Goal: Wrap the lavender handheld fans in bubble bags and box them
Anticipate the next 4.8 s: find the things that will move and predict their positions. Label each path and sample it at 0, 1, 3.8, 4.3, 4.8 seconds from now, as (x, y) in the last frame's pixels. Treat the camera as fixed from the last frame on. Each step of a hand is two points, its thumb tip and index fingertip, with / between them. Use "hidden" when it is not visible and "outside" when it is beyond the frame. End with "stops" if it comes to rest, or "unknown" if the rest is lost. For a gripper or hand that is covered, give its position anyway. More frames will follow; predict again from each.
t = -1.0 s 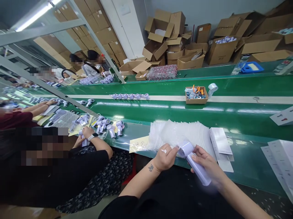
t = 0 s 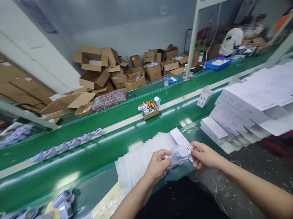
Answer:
lavender handheld fan: (180, 155) (179, 132) hidden hidden hidden
clear bubble bag: (179, 156) (178, 131) hidden hidden hidden
small white product box: (214, 130) (210, 133) (183, 107) stops
left hand: (173, 159)/(174, 156) (173, 128)/(170, 128) (174, 172)/(169, 161) outside outside
right hand: (186, 152)/(190, 154) (214, 139)/(217, 139) unknown

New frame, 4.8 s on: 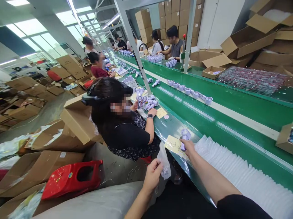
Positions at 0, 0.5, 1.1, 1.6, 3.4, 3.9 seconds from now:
lavender handheld fan: (185, 138) (253, 208) outside outside outside hidden
clear bubble bag: (163, 162) (226, 139) outside outside outside hidden
left hand: (164, 163)/(165, 164) (227, 161)/(232, 160) outside outside unknown
right hand: (180, 139)/(185, 139) (261, 209)/(248, 184) outside outside unknown

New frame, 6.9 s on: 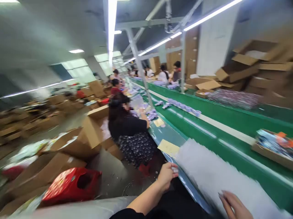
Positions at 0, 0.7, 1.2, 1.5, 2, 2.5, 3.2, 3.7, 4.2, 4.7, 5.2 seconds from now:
left hand: (177, 169)/(176, 167) outside outside unknown
right hand: (219, 196)/(218, 192) outside unknown

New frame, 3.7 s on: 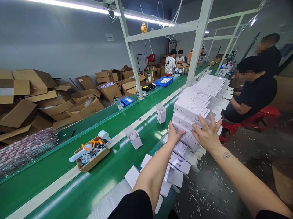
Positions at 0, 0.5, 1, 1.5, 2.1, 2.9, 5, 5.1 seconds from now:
small white product box: (166, 173) (166, 173) (166, 173) (166, 173) (166, 173) (152, 180) (139, 179) (139, 179)
stack of white product boxes: (195, 109) (194, 112) (194, 116) (162, 181) stops
left hand: (186, 132)/(170, 121) (185, 133)/(168, 124) (181, 137)/(164, 126) (161, 161)/(149, 141) (151, 163)/(145, 151) (148, 200)/(145, 178) outside outside
right hand: (193, 130)/(193, 125) (193, 132)/(191, 127) (191, 135)/(189, 129) (184, 161)/(181, 155) (177, 164)/(177, 151) (162, 191)/(158, 181) outside outside

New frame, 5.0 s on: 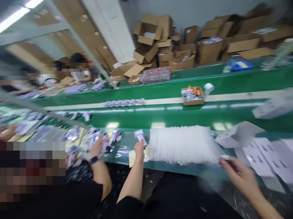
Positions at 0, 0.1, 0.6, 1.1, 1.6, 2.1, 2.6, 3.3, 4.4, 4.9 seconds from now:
small white product box: (238, 135) (238, 135) (238, 135) (238, 135) (238, 135) (238, 135) (238, 135) (238, 135) (242, 137) (255, 105)
lavender handheld fan: (140, 138) (149, 135) (282, 197) (258, 178) (247, 178) (250, 183) (279, 202) (259, 163) (247, 143) hidden
clear bubble bag: (212, 176) (218, 183) (228, 159) (225, 146) (222, 140) (235, 143) (266, 190) (259, 163) (247, 143) hidden
lavender handheld fan: hidden hidden hidden hidden hidden hidden hidden hidden (169, 141) (152, 139)
left hand: (146, 138)/(146, 142) (155, 138)/(156, 143) (239, 168)/(236, 167) (227, 152)/(228, 155) (223, 162)/(225, 166) (229, 167)/(231, 170) (243, 169)/(244, 172) (265, 172)/(254, 156) (259, 162)/(255, 149) (150, 142)/(147, 140)
right hand: (219, 166)/(219, 163) (214, 165)/(211, 164) (277, 188)/(274, 183) (261, 175)/(249, 164) (243, 172)/(237, 161) (246, 173)/(246, 170) (292, 198)/outside (281, 157)/(270, 160) (246, 151)/(247, 137) unknown

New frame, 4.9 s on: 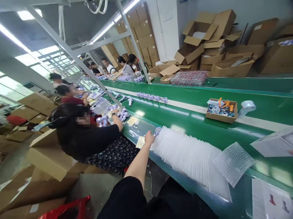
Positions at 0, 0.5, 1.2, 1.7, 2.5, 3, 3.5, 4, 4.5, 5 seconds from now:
lavender handheld fan: (156, 133) (182, 154) outside (239, 201) (195, 206) (191, 206) (209, 182) (202, 154) (240, 165) hidden
clear bubble bag: (233, 163) (235, 158) (235, 157) (223, 161) (206, 182) (196, 206) (206, 179) (201, 150) (236, 159) (252, 160)
small white product box: (263, 200) (263, 200) (263, 200) (263, 200) (263, 200) (263, 200) (263, 200) (236, 178) (250, 166) (252, 163)

